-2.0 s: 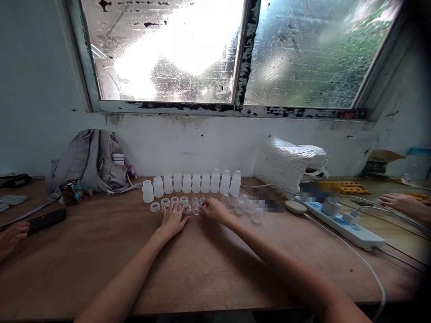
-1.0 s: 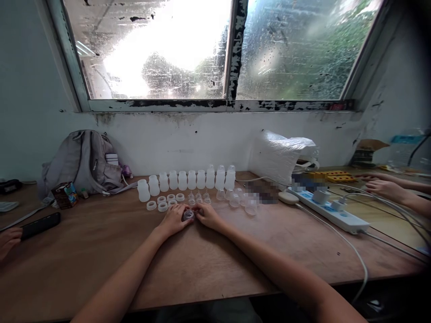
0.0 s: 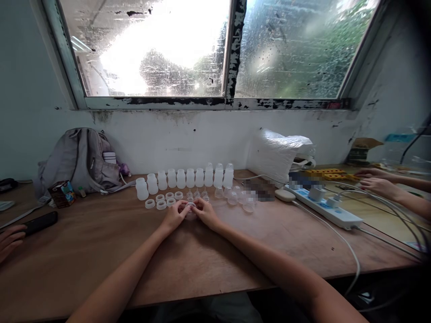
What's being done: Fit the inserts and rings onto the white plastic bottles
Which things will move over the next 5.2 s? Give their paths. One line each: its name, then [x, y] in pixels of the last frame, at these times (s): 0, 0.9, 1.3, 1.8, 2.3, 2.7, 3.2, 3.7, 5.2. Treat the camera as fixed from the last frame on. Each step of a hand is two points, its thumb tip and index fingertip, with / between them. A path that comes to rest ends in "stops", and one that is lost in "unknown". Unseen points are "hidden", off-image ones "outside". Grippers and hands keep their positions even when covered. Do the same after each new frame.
white plastic bottle: [199, 179] [199, 179] [199, 179] [199, 179] [199, 179] [199, 179] [199, 179] [199, 179] [198, 209]
white screw ring: [191, 210] [192, 208] [192, 210] [190, 209] [187, 207] [186, 209] [184, 207] [181, 209] [186, 198]
clear silicone nipple insert: [191, 214] [192, 210] [192, 211] [191, 210] [189, 208] [189, 210] [188, 207] [187, 208] [180, 198]
left hand: [189, 206]/[189, 203] [191, 213]/[192, 208] [193, 216]/[194, 211] [189, 211]/[190, 208] [186, 207]/[187, 203] [185, 203]/[188, 204] [191, 210]/[190, 206] [185, 211]/[187, 204] [183, 197]/[183, 194]
right hand: [191, 207]/[192, 207] [192, 208]/[195, 208] [193, 210]/[197, 207] [193, 210]/[194, 209] [193, 206]/[192, 199] [192, 206]/[193, 205] [191, 204]/[193, 205] [193, 202]/[192, 200] [194, 206]/[196, 191]

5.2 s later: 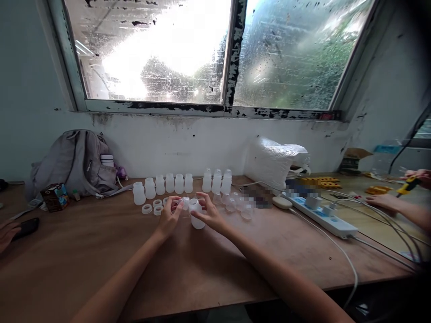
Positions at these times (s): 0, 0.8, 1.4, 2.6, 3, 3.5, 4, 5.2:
white plastic bottle: [197, 215] [197, 212] [204, 230] [199, 225] [193, 221] [194, 236] [197, 241] [187, 215]
white screw ring: [185, 204] [187, 208] [189, 216] [191, 210] [184, 213] [184, 219] [185, 222] [189, 198]
clear silicone nipple insert: [179, 204] [182, 207] [185, 211] [188, 203] [180, 210] [179, 212] [180, 214] [189, 192]
left hand: [182, 203]/[182, 200] [187, 208]/[188, 203] [186, 209]/[187, 200] [189, 207]/[193, 208] [190, 207]/[191, 208] [192, 214]/[190, 216] [194, 215]/[193, 218] [182, 203]/[192, 207]
right hand: [193, 213]/[195, 197] [193, 217]/[194, 203] [194, 217]/[193, 224] [192, 220]/[192, 216] [190, 230]/[193, 218] [189, 240]/[187, 239] [199, 241]/[190, 245] [233, 198]/[233, 197]

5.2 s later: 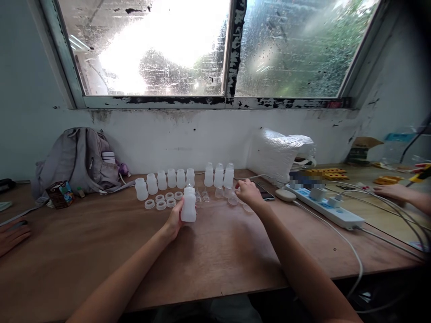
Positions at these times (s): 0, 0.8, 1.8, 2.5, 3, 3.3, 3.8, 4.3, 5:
white plastic bottle: [189, 209] [192, 212] [190, 212] [194, 215] [197, 218] [196, 218] [188, 205] [202, 173] [199, 178]
white screw ring: [190, 192] [199, 200] [201, 202] [209, 209] [210, 214] [210, 215] [198, 199] [205, 162] [199, 169]
clear silicone nipple insert: [191, 186] [203, 194] [206, 196] [214, 208] [215, 213] [215, 215] [203, 196] hidden hidden
clear plastic bottle cap: [238, 190] [214, 186] [207, 196] [215, 207] [216, 213] [216, 215] [203, 196] [206, 158] [199, 165]
left hand: [183, 197]/[193, 201] [196, 205]/[196, 205] [194, 206]/[193, 204] [198, 213]/[197, 209] [203, 219]/[201, 213] [202, 219]/[200, 213] [193, 208]/[186, 192] [182, 205]/[184, 197] [178, 207]/[178, 199]
right hand: [236, 191]/[235, 190] [222, 185]/[217, 181] [213, 194]/[208, 192] [214, 188]/[211, 201] [209, 196]/[206, 209] [210, 200]/[206, 209] [206, 191]/[206, 190] [203, 161]/[204, 156] [199, 167]/[199, 162]

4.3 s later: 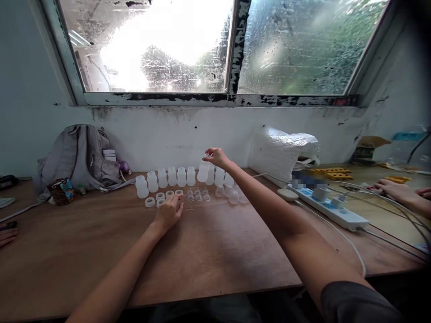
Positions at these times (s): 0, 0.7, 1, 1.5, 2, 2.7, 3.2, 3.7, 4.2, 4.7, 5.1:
white screw ring: [206, 161] [201, 167] stops
white screw ring: hidden hidden hidden hidden [186, 204] [190, 213] [189, 213] [189, 209] [192, 207] [195, 210] [194, 211]
clear silicone nipple insert: [191, 205] [191, 205] [191, 205] [191, 205] [195, 205] [192, 214] [189, 214] [190, 209] [192, 209] [194, 211] [194, 212]
clear plastic bottle cap: [207, 156] [201, 164] stops
left hand: [182, 204]/[184, 196] [178, 206]/[178, 198] [176, 207]/[173, 198] [185, 211]/[182, 210] [188, 208]/[188, 205] [194, 218]/[193, 209] [194, 219]/[191, 210] [186, 200]/[188, 204] [190, 209]/[192, 203] [193, 215]/[195, 208] [191, 217]/[194, 209]
right hand: [204, 159]/[205, 155] [200, 166]/[200, 161] [199, 166]/[200, 161] [209, 195]/[209, 190] [199, 206]/[200, 203] [203, 208]/[196, 206] [202, 208]/[195, 208] [193, 208]/[192, 207] [194, 207]/[193, 205] [194, 211]/[197, 209] [194, 211]/[198, 209]

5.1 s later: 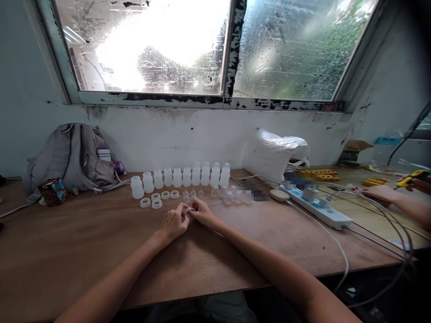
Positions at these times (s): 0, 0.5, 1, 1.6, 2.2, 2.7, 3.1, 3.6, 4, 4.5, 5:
white plastic bottle: [187, 177] [187, 177] [187, 177] [187, 177] [187, 177] [187, 177] [189, 178] [190, 172] [190, 200] [187, 202] [189, 204]
white screw ring: [189, 211] [191, 212] [183, 208] [184, 210] [183, 209] [183, 207] [203, 191] [204, 188] [204, 184] [191, 186] [189, 190]
clear silicone nipple insert: [189, 212] [191, 212] [185, 209] [186, 210] [186, 209] [188, 206] [208, 191] [209, 189] [208, 181] [194, 181] [190, 184]
left hand: [186, 217]/[189, 209] [188, 215]/[190, 210] [181, 210]/[184, 204] [178, 209]/[186, 205] [179, 204]/[184, 201] [188, 211]/[187, 203] [190, 177]/[190, 173] [192, 166]/[192, 164] [189, 191]/[192, 188] [193, 201]/[184, 187] [194, 206]/[189, 195]
right hand: [189, 211]/[193, 209] [191, 211]/[194, 211] [191, 211]/[187, 206] [190, 208]/[189, 204] [189, 208]/[190, 206] [190, 205]/[192, 205] [209, 189]/[210, 191] [211, 186]/[211, 189] [209, 179]/[209, 180] [193, 180]/[192, 179] [191, 183]/[189, 184]

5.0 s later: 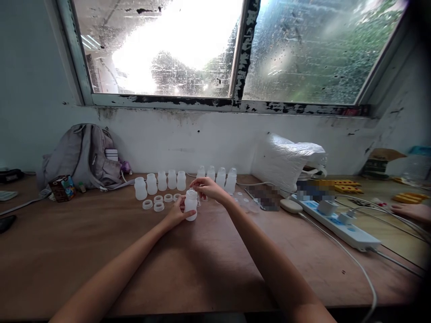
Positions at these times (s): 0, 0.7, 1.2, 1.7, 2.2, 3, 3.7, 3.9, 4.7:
white plastic bottle: [191, 209] [192, 209] [192, 209] [192, 210] [192, 209] [193, 211] [185, 200] [186, 202] [189, 203]
clear plastic bottle cap: [219, 198] [219, 198] [219, 198] [219, 198] [219, 198] [219, 198] [219, 198] [219, 198] [201, 182]
left hand: [196, 211]/[192, 199] [195, 211]/[192, 200] [196, 211]/[193, 201] [196, 211]/[193, 200] [187, 198]/[199, 202] [199, 210]/[199, 208] [192, 205]/[188, 198] [193, 206]/[188, 199] [195, 208]/[191, 202]
right hand: [194, 188]/[191, 188] [192, 189]/[193, 190] [191, 189]/[194, 189] [191, 189]/[192, 191] [193, 187]/[185, 185] [190, 190]/[187, 189] [202, 178]/[201, 183] [217, 187]/[222, 188] [204, 176]/[204, 174]

